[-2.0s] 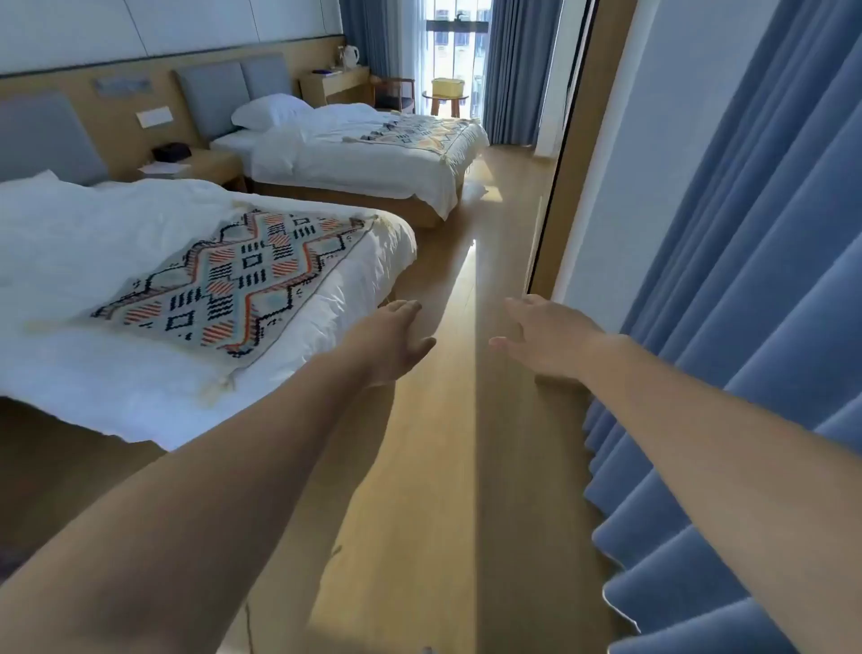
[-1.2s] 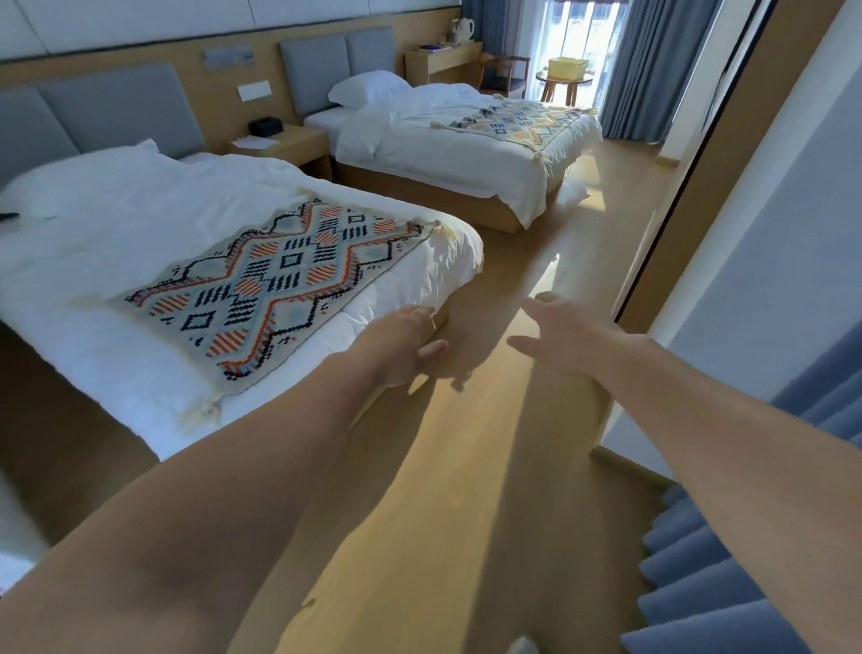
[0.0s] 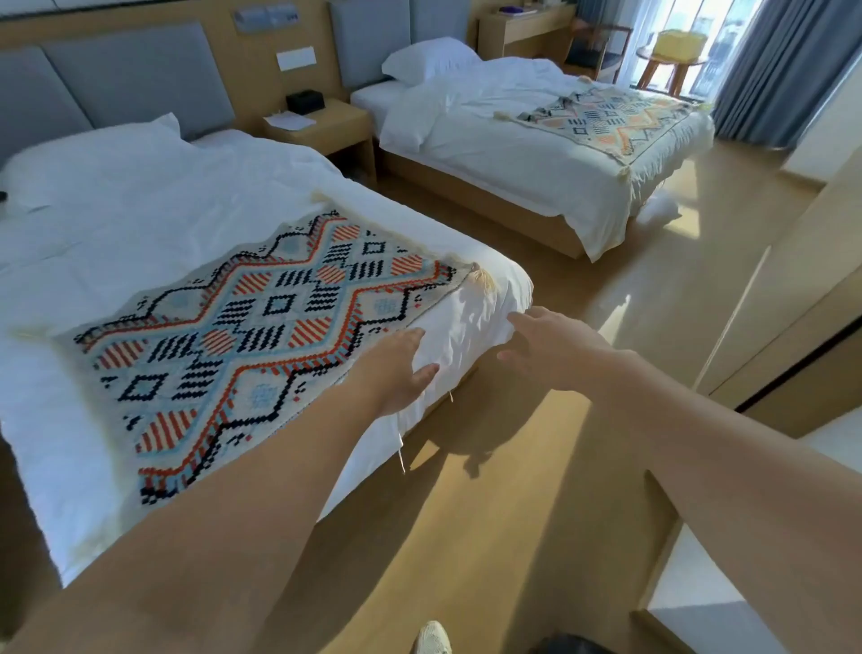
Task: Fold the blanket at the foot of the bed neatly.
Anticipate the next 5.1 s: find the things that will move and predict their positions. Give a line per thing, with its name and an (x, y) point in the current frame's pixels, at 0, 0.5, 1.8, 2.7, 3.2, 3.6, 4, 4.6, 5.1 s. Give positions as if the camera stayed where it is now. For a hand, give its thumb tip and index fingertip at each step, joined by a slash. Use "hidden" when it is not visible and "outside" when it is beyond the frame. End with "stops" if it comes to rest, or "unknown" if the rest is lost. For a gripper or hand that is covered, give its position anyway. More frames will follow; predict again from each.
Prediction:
patterned knit blanket with tassels: (256, 328) (256, 328) (256, 328) (256, 328) (282, 317) (285, 303) (264, 302) (298, 308) (327, 320)
left hand: (437, 361)/(420, 322) (427, 271)/(405, 250) (341, 233)/(324, 229) (332, 259)/(315, 255) (334, 266)/(317, 261) (328, 248)/(311, 245) (309, 223)/(309, 212) (330, 223)/(333, 231) (375, 246)/(378, 255)
right hand: (498, 345)/(505, 309) (488, 252)/(486, 234) (364, 220)/(359, 213) (326, 225)/(323, 216) (328, 212)/(325, 212) (342, 201)/(344, 203) (358, 200)/(355, 204) (399, 192)/(394, 197) (442, 199)/(437, 208)

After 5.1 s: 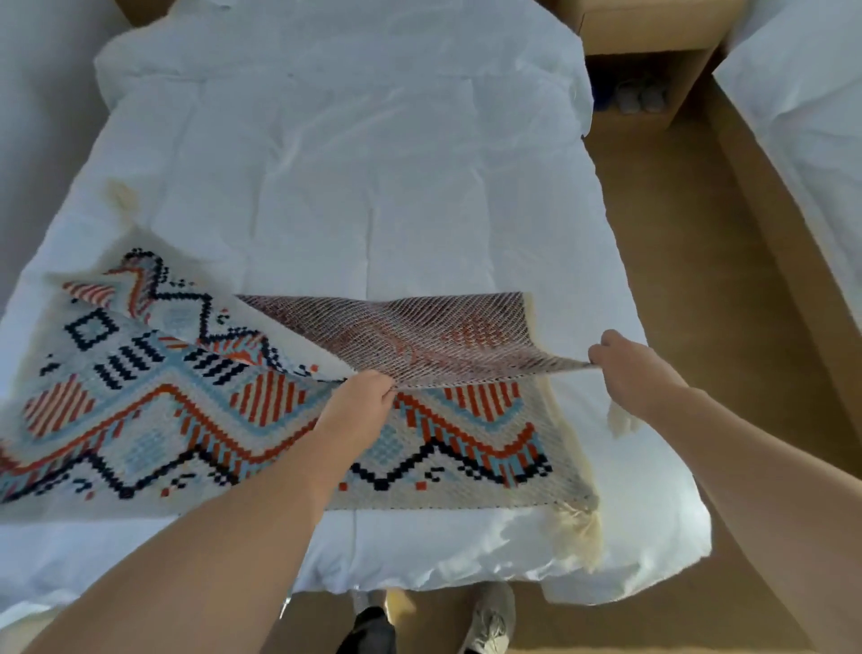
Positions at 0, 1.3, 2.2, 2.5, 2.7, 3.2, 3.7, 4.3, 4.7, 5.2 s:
patterned knit blanket with tassels: (303, 398) (299, 411) (258, 400) (258, 400) (258, 400) (258, 400) (232, 407) (214, 382) (185, 392) (194, 409)
left hand: (390, 386)/(384, 404) (297, 494)/(310, 464) outside outside outside outside/(15, 298) (44, 323)/(67, 308) (75, 301)/(97, 300) outside outside
right hand: (623, 365)/(602, 368) (514, 461)/(505, 472) (25, 475)/(5, 514) (67, 395)/(87, 401) (73, 371)/(97, 376) (131, 302)/(153, 297) (164, 295)/(184, 300) (86, 339)/(73, 346) (59, 369)/(53, 376) (33, 451)/(33, 455)

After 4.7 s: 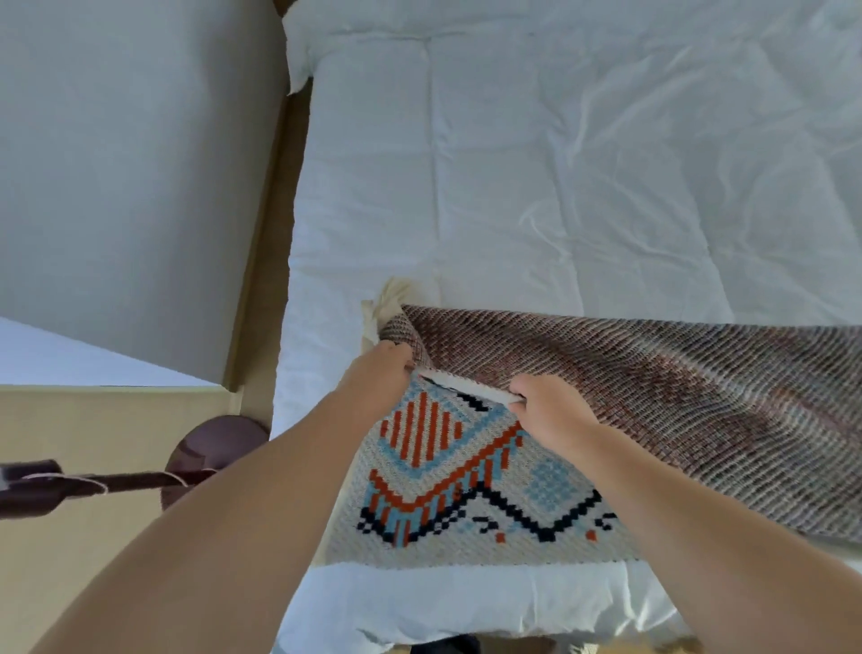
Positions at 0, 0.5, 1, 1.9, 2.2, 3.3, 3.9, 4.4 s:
patterned knit blanket with tassels: (646, 425) (653, 444) (618, 446) (646, 438) (646, 438) (646, 438) (646, 438) (643, 454)
left hand: (401, 365)/(401, 375) (354, 525)/(361, 523) (349, 574)/(356, 580) (643, 533)/(659, 483) (637, 531)/(663, 481) outside/(848, 442) outside outside
right hand: (515, 400)/(520, 409) (517, 500)/(512, 504) (488, 560)/(485, 559) (794, 543)/(773, 497) (797, 529)/(770, 488) outside outside outside

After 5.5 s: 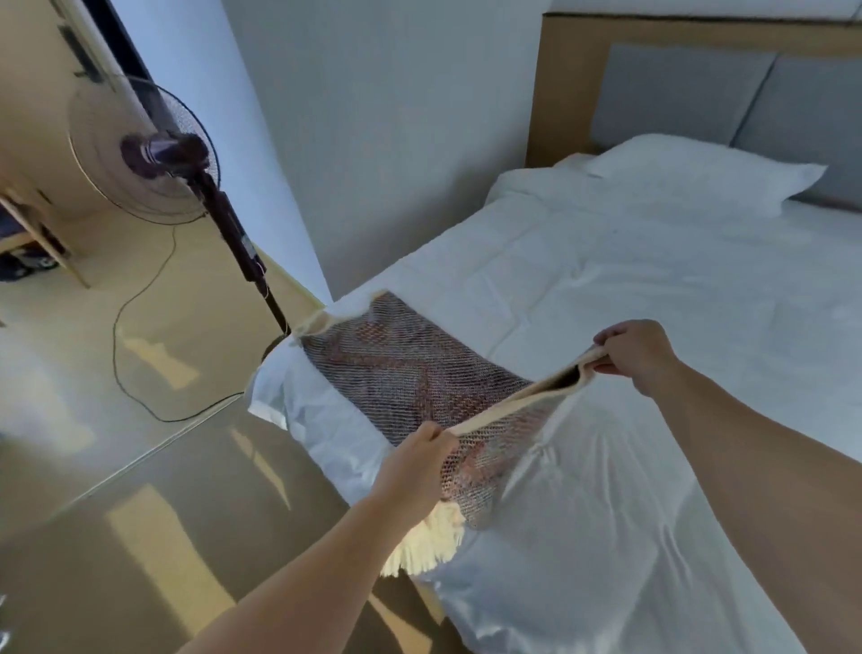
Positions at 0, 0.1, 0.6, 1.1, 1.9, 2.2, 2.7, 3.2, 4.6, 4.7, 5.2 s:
patterned knit blanket with tassels: (451, 411) (438, 402) (412, 390) (407, 358) (367, 338) (373, 345) (378, 356) (400, 368) (400, 368) (403, 368) (384, 343)
left hand: (424, 459)/(455, 437) (404, 445)/(435, 423) (328, 388)/(357, 368) (310, 328)/(337, 312) (289, 309)/(313, 306) (302, 320)/(323, 317) (326, 327)/(337, 320) (389, 349)/(392, 332) (410, 401)/(423, 383) (405, 398)/(417, 381) (424, 378)/(424, 352)
right hand: (607, 348)/(595, 346) (588, 340)/(574, 337) (486, 292)/(489, 284) (452, 248)/(443, 257) (397, 263)/(391, 270) (395, 280)/(388, 283) (381, 290)/(392, 285) (420, 337)/(444, 330) (452, 404)/(474, 403) (457, 390)/(471, 398) (445, 330)/(450, 334)

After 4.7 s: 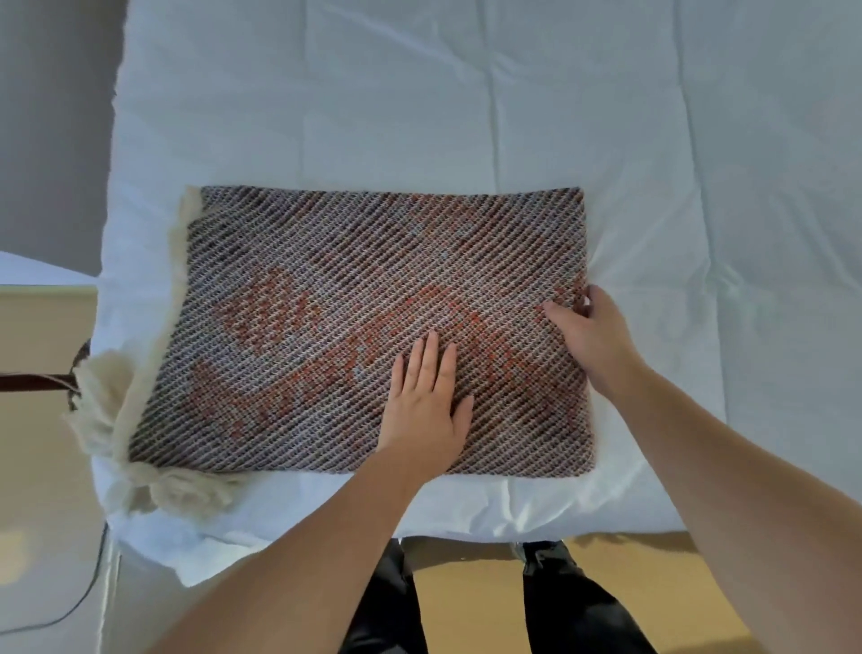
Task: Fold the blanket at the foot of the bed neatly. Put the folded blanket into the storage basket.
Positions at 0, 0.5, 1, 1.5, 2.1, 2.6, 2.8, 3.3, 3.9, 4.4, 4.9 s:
patterned knit blanket with tassels: (384, 330) (342, 342) (231, 350) (221, 343) (209, 335) (209, 335) (209, 335) (219, 338) (167, 398) hidden hidden
left hand: (469, 391)/(446, 340) (562, 374)/(465, 298) (246, 386)/(207, 334) (138, 371)/(144, 352) (171, 349)/(159, 300) (211, 296)/(175, 254) (205, 305)/(168, 262) (198, 302)/(188, 296) (156, 273)/(162, 226) unknown
right hand: (542, 300)/(556, 289) (448, 208)/(454, 205) (239, 173)/(263, 173) (166, 204)/(173, 220) (161, 238)/(184, 193) (293, 260)/(346, 221) (272, 345)/(331, 306) (310, 333)/(368, 315) (355, 354)/(409, 321) unknown

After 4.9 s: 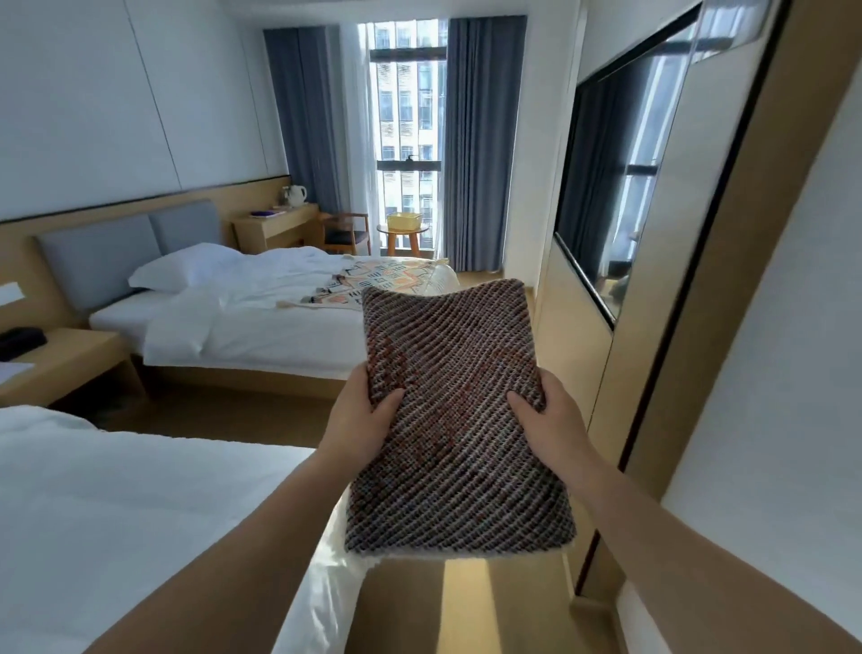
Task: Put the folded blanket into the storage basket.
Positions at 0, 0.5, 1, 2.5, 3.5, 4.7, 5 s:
patterned knit blanket with tassels: (455, 425) (464, 343) (454, 297) (494, 223) (489, 207) (479, 190) (475, 190)
left hand: (399, 390)/(382, 365) (432, 320)/(424, 305) (432, 282)/(426, 271) (480, 220)/(480, 212) (477, 205)/(475, 202) (470, 187)/(467, 185) (466, 188)/(464, 186)
right hand: (505, 390)/(516, 368) (506, 325)/(516, 314) (487, 290)/(494, 284) (511, 221)/(514, 219) (499, 205)/(501, 203) (486, 188)/(487, 187) (481, 188)/(482, 187)

